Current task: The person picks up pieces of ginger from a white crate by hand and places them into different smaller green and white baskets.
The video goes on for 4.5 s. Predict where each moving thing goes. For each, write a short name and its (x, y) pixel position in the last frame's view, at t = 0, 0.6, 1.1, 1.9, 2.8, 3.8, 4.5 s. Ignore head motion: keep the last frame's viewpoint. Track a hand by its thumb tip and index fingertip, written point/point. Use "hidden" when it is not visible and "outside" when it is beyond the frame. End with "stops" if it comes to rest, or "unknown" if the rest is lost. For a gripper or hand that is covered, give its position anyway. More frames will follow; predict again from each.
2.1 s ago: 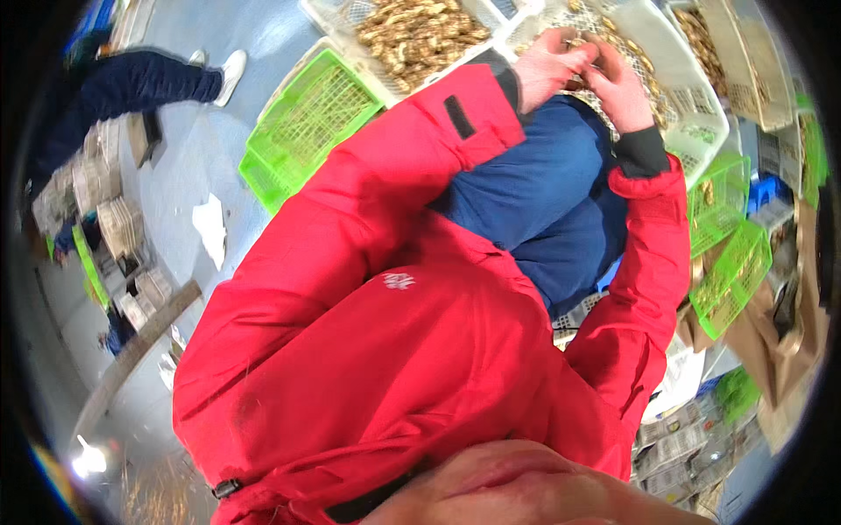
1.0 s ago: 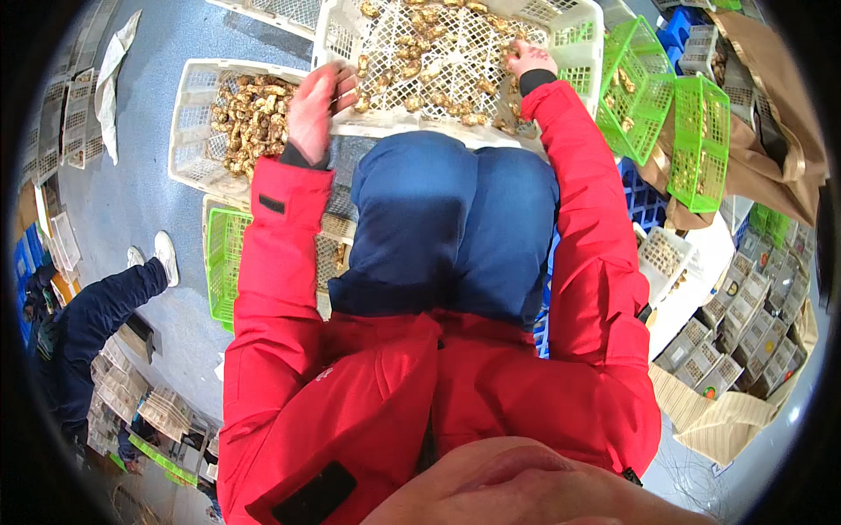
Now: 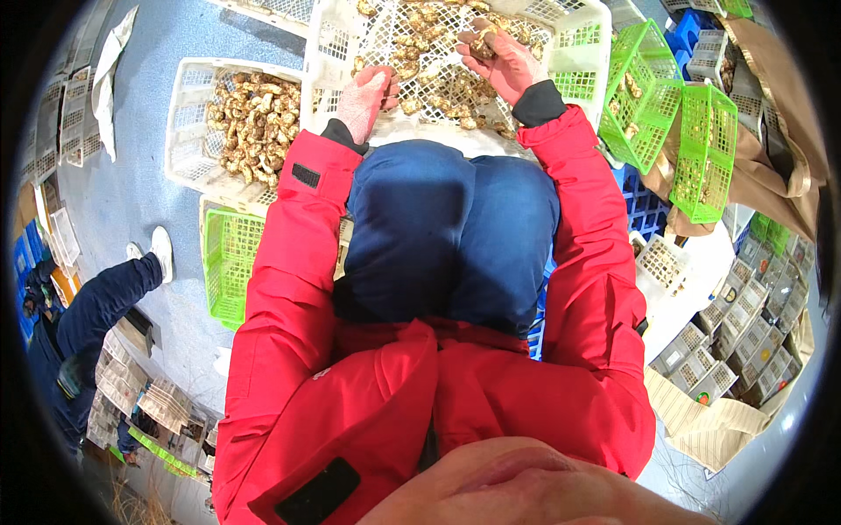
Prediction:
ginger piece: (482, 46) (484, 47) (481, 50) (413, 62) (219, 226) (309, 262) hidden
left hand: (383, 71)/(392, 70) (386, 71)/(396, 71) (388, 69)/(399, 71) (387, 67)/(402, 22) (233, 236)/(220, 205) (317, 277)/(303, 260) (300, 68)/(323, 55)
right hand: (494, 33)/(475, 24) (490, 39)/(475, 27) (491, 37)/(473, 29) (434, 63)/(425, 4) (479, 31)/(468, 23) (517, 16)/(510, 9) (491, 26)/(488, 16)

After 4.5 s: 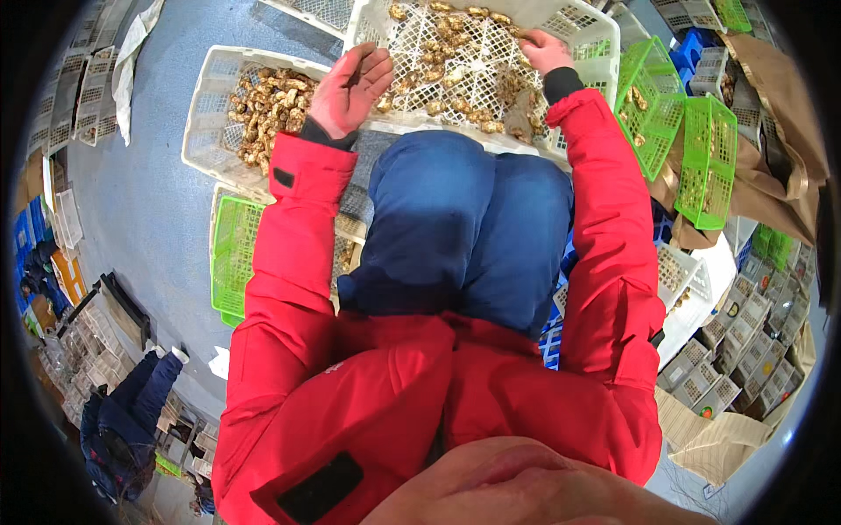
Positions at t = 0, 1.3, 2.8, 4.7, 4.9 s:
ginger piece: (519, 33) (405, 91) (390, 71) (407, 72) (397, 74)
ginger piece: hidden hidden (459, 56) (397, 82) (382, 80)
ginger piece: hidden hidden hidden (454, 44) (412, 63)
left hand: (346, 61)/(368, 53) (398, 64)/(415, 68) (363, 56)/(398, 49) (372, 52)/(410, 46) (365, 53)/(395, 47)
right hand: (517, 44)/(514, 35) (441, 15)/(430, 10) (469, 53)/(451, 41) (451, 48)/(441, 47) (428, 40)/(435, 22)

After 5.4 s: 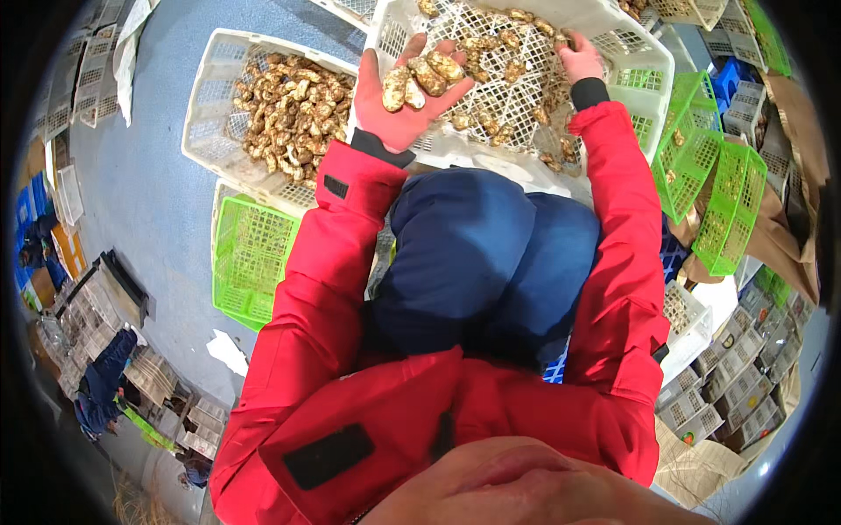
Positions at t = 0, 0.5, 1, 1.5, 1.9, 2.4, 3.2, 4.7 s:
ginger piece: (424, 76) (439, 80) (420, 94) (257, 261) (271, 248) hidden hidden hidden
ginger piece: (394, 88) (415, 86) (400, 100) (251, 275) hidden hidden hidden hidden
ginger piece: (445, 66) (456, 69) (437, 79) (265, 253) hidden hidden hidden hidden
ginger piece: (562, 39) (501, 34) (415, 70) (247, 255) hidden hidden hidden hidden
left hand: (370, 51)/(424, 36) (400, 54)/(435, 43) (387, 64)/(418, 50) (234, 249)/(246, 230) (242, 259)/(247, 257) (335, 108)/(354, 88) (473, 86)/(481, 80) (314, 222)/(314, 203)
right hand: (559, 42)/(563, 27) (509, 50)/(496, 16) (561, 25)/(558, 22) (554, 32)/(558, 27) (483, 35)/(486, 35) (579, 91)/(582, 89) (555, 86)/(511, 73) (550, 60)/(542, 45)

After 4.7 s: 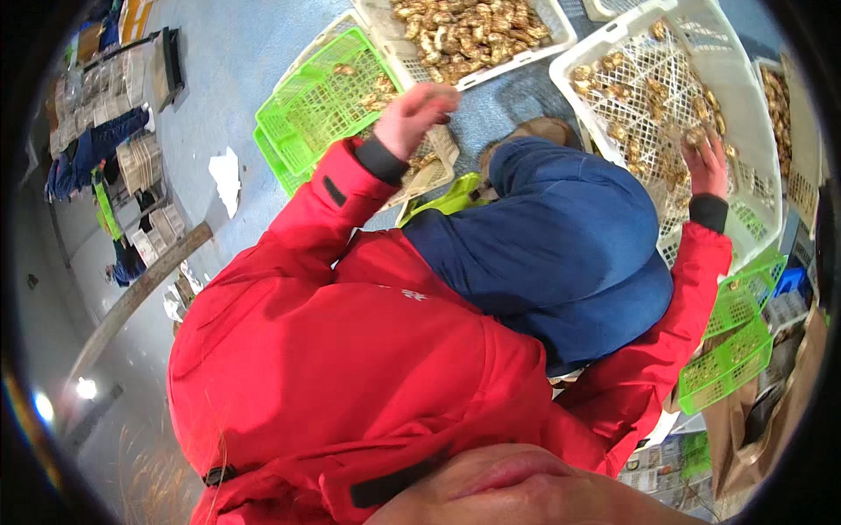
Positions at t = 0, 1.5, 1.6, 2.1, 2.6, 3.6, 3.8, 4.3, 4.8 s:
ginger piece: (696, 134) (633, 79) (625, 83) (610, 82) (619, 75) (632, 86) (631, 87) (623, 86) (620, 83)
ginger piece: hidden hidden hidden hidden (708, 110) (695, 122) (689, 126) (682, 132) (667, 126)
left hand: (437, 104)/(447, 88) (634, 63)/(643, 63) (630, 59)/(640, 64) (621, 62)/(634, 67) (623, 47)/(649, 64) (632, 60)/(659, 78) (631, 57)/(657, 75) (628, 59)/(648, 70) (629, 59)/(641, 64)
right hand: (702, 139)/(701, 122) (721, 153)/(721, 144) (711, 139)/(715, 131) (712, 120)/(721, 117) (705, 111)/(714, 109) (720, 133)/(699, 95) (709, 125)/(689, 97) (699, 127)/(688, 107) (669, 126)/(662, 116)

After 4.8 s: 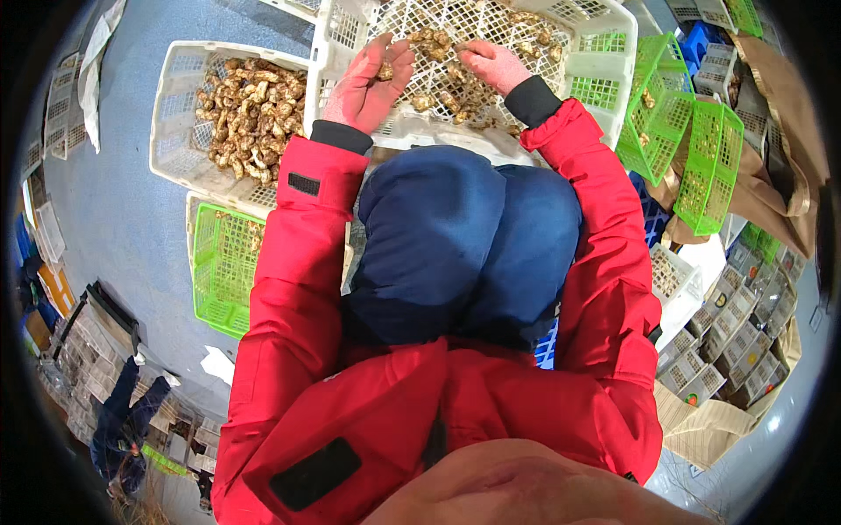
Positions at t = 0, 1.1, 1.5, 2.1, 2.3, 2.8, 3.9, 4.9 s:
ginger piece: (384, 71) (363, 74) (396, 49) (421, 86) (394, 87) (367, 92) (336, 98) (373, 83)
ginger piece: hidden (461, 14) (520, 15) (513, 63) (516, 59) (506, 64) hidden hidden
left hand: (369, 48)/(388, 36) (343, 50)/(367, 43) (373, 24)/(407, 7) (400, 66)/(426, 42) (392, 80)/(400, 54) (334, 74)/(371, 66) (306, 85)/(331, 67) (352, 66)/(379, 61)
right hand: (465, 53)/(456, 49) (468, 12)/outside (534, 13)/outside (527, 58)/(496, 34) (533, 49)/(503, 32) (535, 38)/(489, 29) (448, 89)/(446, 71) (456, 51)/(447, 54)

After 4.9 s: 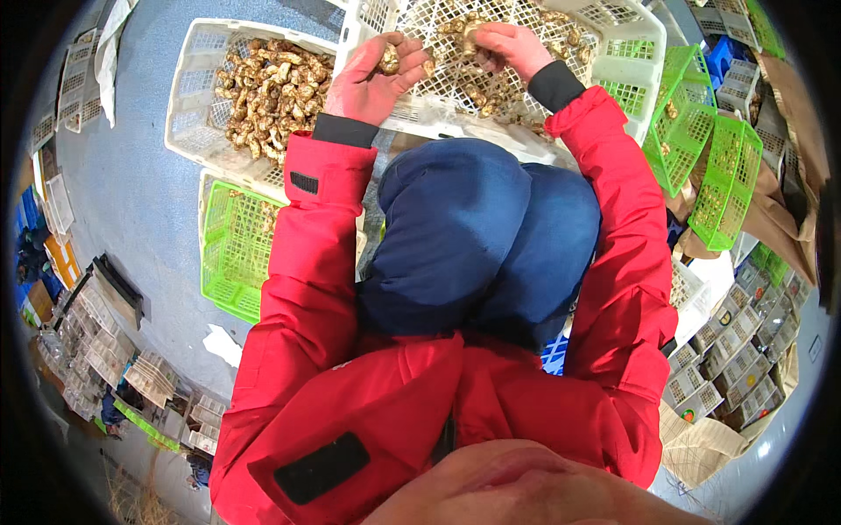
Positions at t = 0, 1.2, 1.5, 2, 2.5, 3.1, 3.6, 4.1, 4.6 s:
ginger piece: (388, 59) (384, 61) (381, 60) (381, 61) (380, 60) (333, 55) (325, 74) (364, 76) (377, 79)
ginger piece: (470, 37) (466, 45) (406, 55) (401, 54) (401, 54) (349, 41) (343, 49) (385, 47) (395, 50)
ginger piece: hidden hidden hidden (453, 9) (477, 26) (326, 37) (323, 61) (364, 60) (378, 65)
ginger piece: hidden hidden hidden hidden hidden (385, 82) (389, 78) (483, 20) (490, 21)
left hand: (368, 40)/(396, 37) (369, 38)/(396, 33) (375, 42)/(400, 28) (366, 40)/(389, 32) (367, 41)/(387, 30) (298, 36)/(325, 21) (300, 52)/(313, 35) (345, 42)/(367, 26) (353, 41)/(378, 29)
right hand: (476, 34)/(466, 37) (466, 48)/(473, 38) (430, 43)/(433, 10) (462, 8)/outside (483, 8)/(461, 7) outside (406, 73)/(391, 68) (496, 13)/outside (510, 4)/outside

